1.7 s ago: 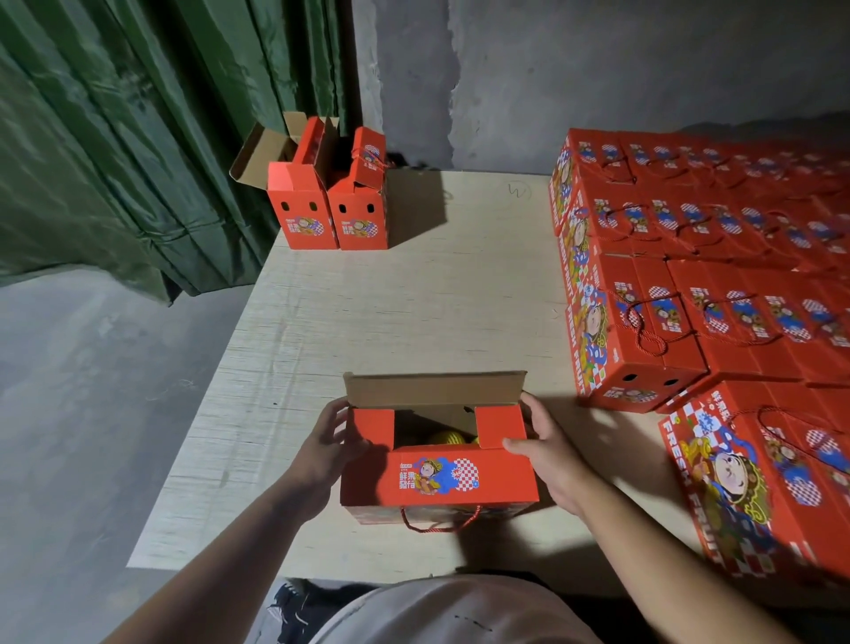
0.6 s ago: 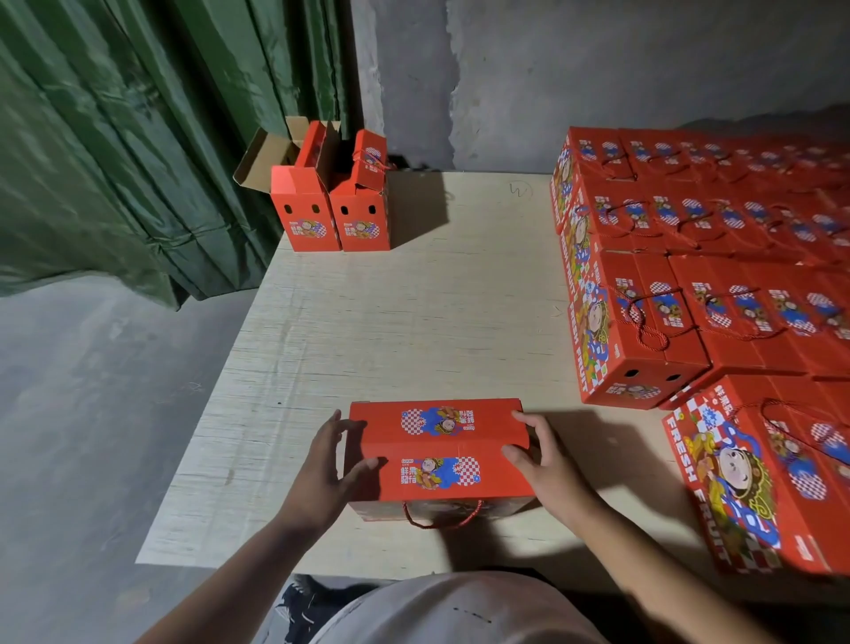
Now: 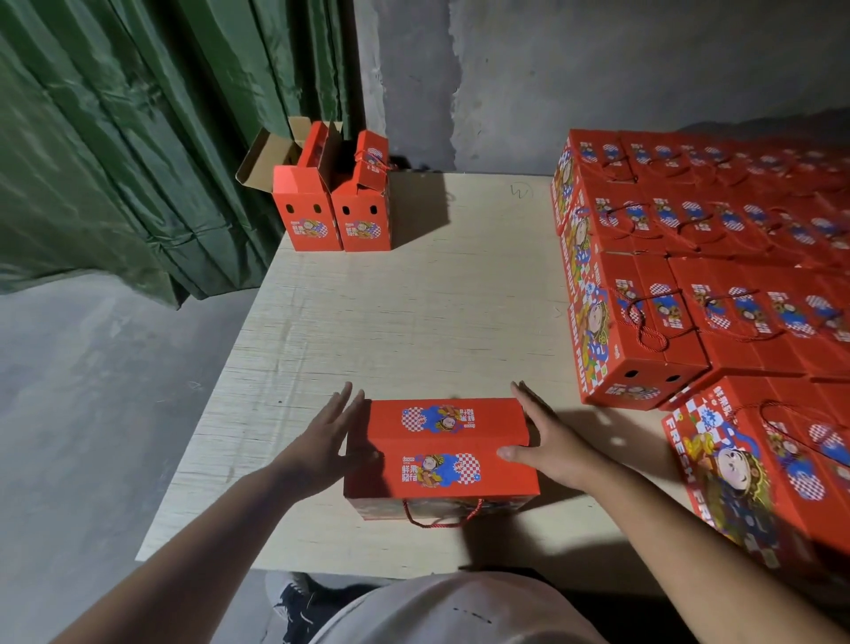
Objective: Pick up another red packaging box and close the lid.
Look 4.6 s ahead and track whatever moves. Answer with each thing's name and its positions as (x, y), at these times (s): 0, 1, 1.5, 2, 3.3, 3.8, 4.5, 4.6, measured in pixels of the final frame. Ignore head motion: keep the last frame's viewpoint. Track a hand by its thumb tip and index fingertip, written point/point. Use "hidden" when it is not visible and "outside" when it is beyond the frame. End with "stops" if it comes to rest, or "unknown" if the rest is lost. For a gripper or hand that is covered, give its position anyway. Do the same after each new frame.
left hand: (374, 454)/(357, 387) (378, 437)/(383, 393) (416, 436)/(414, 389) (419, 446)/(420, 394) (416, 435)/(422, 395) (419, 435)/(423, 395) stops
right hand: (497, 452)/(512, 382) (497, 438)/(492, 389) (458, 439)/(464, 390) (459, 439)/(461, 394) (468, 437)/(461, 393) (466, 441)/(461, 395) (461, 447)/(461, 395) (461, 452)/(462, 395)

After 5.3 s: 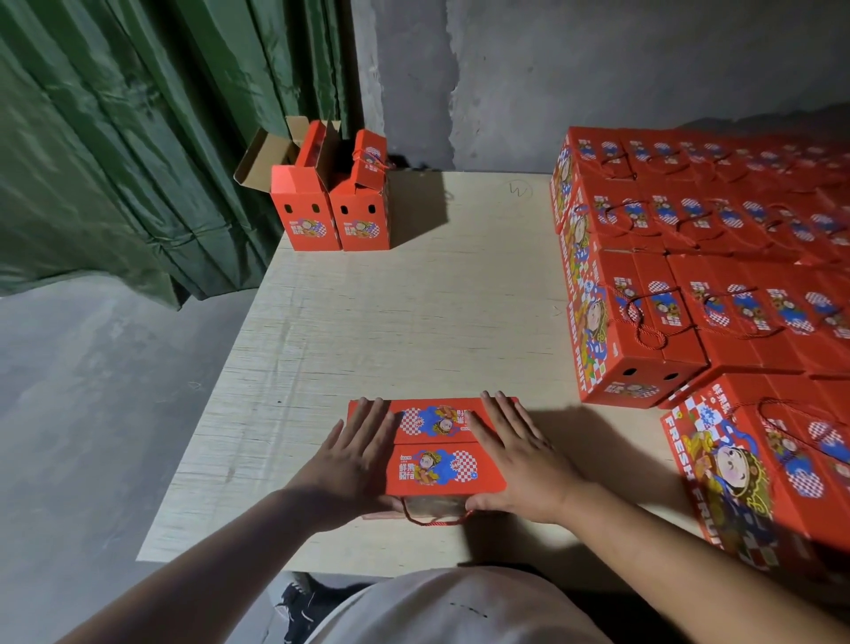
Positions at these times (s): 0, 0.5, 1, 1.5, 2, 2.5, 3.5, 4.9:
red fruit gift box with rope handles: (438, 455) (437, 455) (440, 457) (440, 455) (448, 457) (472, 476) (481, 477) (584, 476)
left hand: (406, 505)/(390, 409) (391, 500)/(370, 411) (398, 498)/(378, 421) (392, 498)/(379, 422) (386, 480)/(381, 404) (389, 481)/(395, 448) (428, 410)/(450, 411) (503, 483)/(492, 489)
right hand: (465, 503)/(472, 406) (472, 501)/(479, 412) (457, 383)/(481, 387) (436, 382)/(437, 355) (456, 392)/(444, 368) (505, 382)/(491, 361) (505, 386)/(498, 367) (600, 415)/(595, 387)

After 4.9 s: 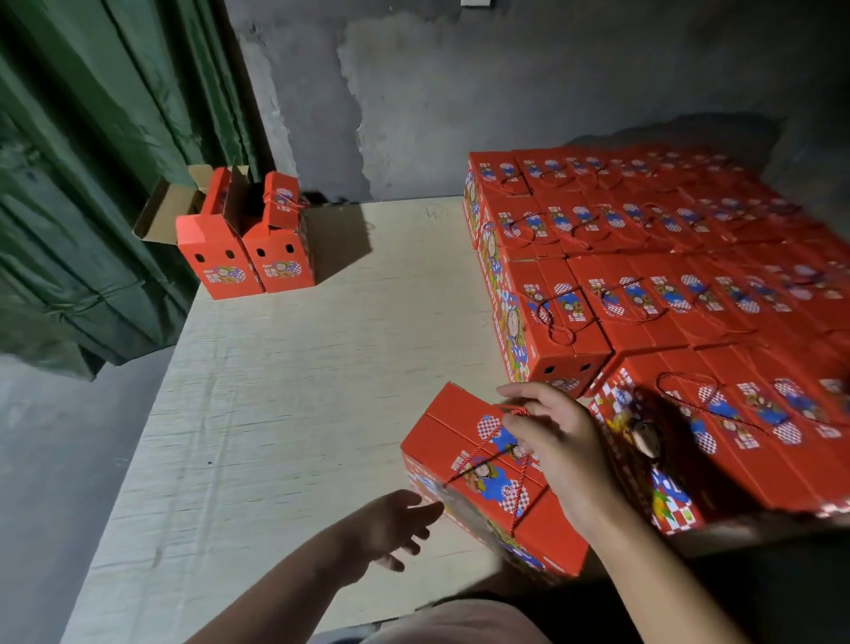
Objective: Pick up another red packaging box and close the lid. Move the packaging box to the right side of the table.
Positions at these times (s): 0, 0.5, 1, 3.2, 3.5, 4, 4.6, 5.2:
red fruit gift box with rope handles: (501, 481) (574, 479) (604, 438) hidden hidden hidden (566, 441) (566, 441)
red fruit gift box with rope handles: (278, 242) (278, 242) (278, 242) (278, 242) (280, 235) (286, 246) (272, 337) (250, 459)
left hand: (440, 502)/(433, 510) (574, 503)/(558, 463) (612, 445)/(602, 425) (270, 262)/(266, 260) (265, 251)/(267, 253) (271, 249)/(280, 260) (251, 366)/(258, 374) (169, 520)/(174, 504)
right hand: (506, 420)/(500, 393) (597, 421)/(595, 395) (634, 385)/(632, 362) unknown

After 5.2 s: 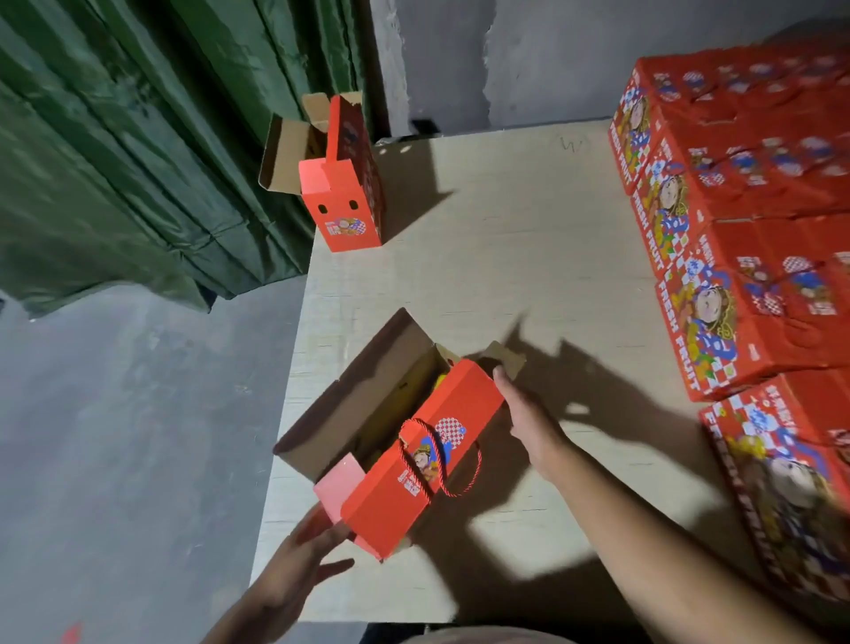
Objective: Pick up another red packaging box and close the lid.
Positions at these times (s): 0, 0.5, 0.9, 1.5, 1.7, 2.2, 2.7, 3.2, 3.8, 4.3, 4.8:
red fruit gift box with rope handles: (405, 445) (434, 469) (451, 487) (457, 513) stops
left hand: (354, 520)/(347, 494) (351, 509)/(364, 479) (364, 507)/(366, 475) (389, 588)/(340, 498) (388, 577)/(338, 494) (393, 564)/(350, 490) (397, 567)/(349, 491) (398, 572)/(348, 489) (388, 559)/(356, 490) (387, 558)/(362, 493) (384, 563)/(368, 496)
right hand: (494, 366)/(484, 385) (557, 446)/(545, 446) (635, 489)/(573, 490) (549, 508)/(559, 474) (525, 495)/(530, 477) (523, 476)/(536, 459) (523, 473)/(554, 421) (535, 484)/(554, 426) (525, 499)/(506, 474) (520, 516)/(499, 489) (540, 536)/(524, 486)

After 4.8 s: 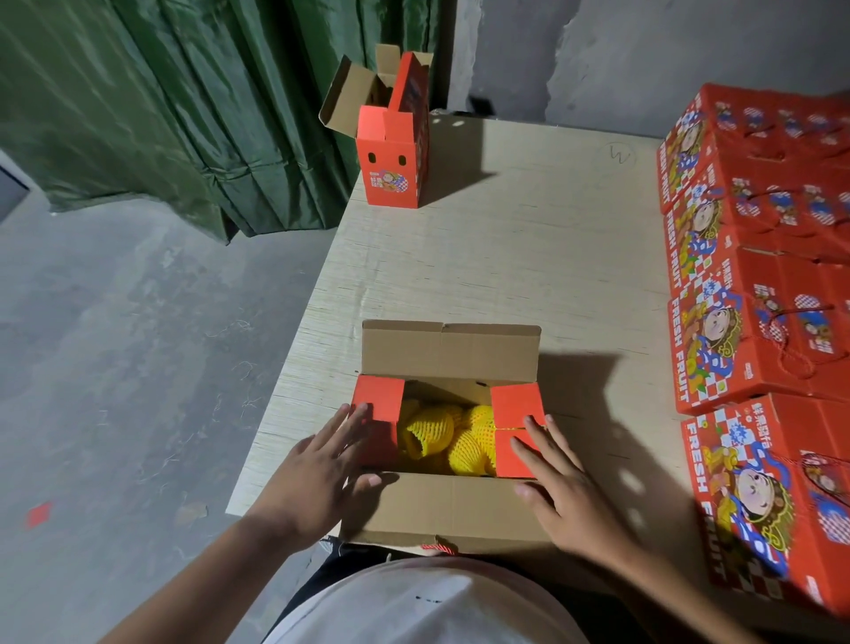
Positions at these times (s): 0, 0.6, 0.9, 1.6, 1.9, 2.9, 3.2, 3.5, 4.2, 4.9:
red fruit gift box with rope handles: (449, 440) (447, 439) (449, 440) (448, 424) stops
left hand: (377, 471)/(372, 415) (377, 445)/(379, 427) (320, 465)/(365, 420) (379, 455)/(389, 402) (408, 464)/(397, 404) (444, 409)/(434, 424) (429, 457)/(445, 448) (410, 463)/(414, 461) (388, 478)/(397, 407) (365, 423)/(369, 414)
right hand: (520, 482)/(514, 438) (511, 472)/(513, 431) (569, 498)/(522, 457) (520, 447)/(523, 407) (504, 478)/(521, 407) (501, 475)/(518, 410) (500, 476)/(517, 411) (499, 479)/(515, 418) (499, 481)/(513, 417) (528, 439)/(529, 400)

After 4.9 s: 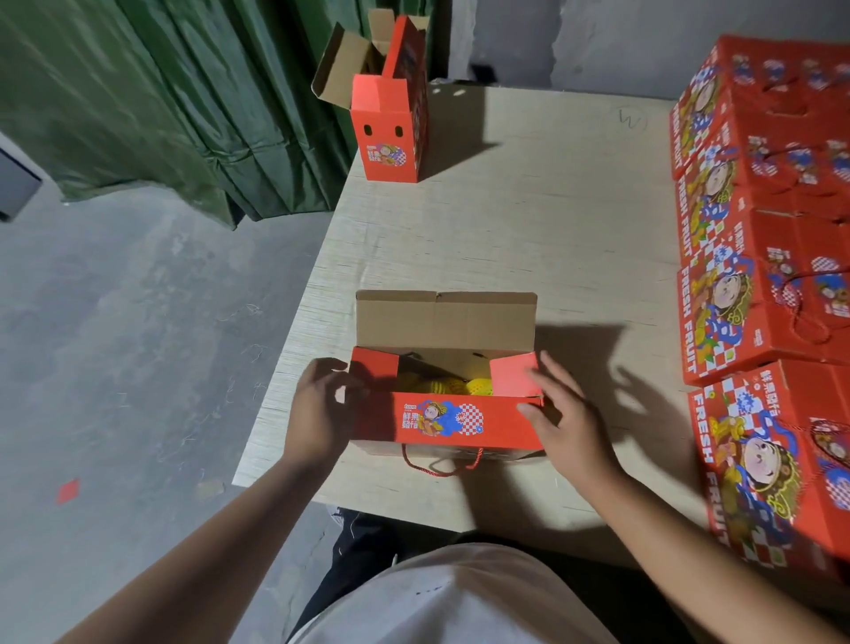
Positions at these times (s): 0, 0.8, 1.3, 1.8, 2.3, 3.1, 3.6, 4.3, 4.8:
red fruit gift box with rope handles: (445, 398) (442, 396) (444, 395) (443, 396) (442, 395) (441, 391) (443, 397) (454, 380) (576, 364)
left hand: (360, 394)/(364, 386) (376, 404)/(371, 359) (411, 385)/(418, 336) (416, 399)/(415, 346) (382, 389)/(354, 348) (370, 404)/(363, 374) (383, 455)/(358, 411) (394, 415)/(382, 385) (550, 454)/(551, 357)
right hand: (524, 409)/(526, 370) (505, 420)/(508, 359) (492, 390)/(489, 352) (481, 409)/(488, 355) (497, 424)/(550, 362) (455, 450)/(477, 376) (449, 353)/(456, 333) (455, 338)/(428, 321) (572, 316)/(566, 293)

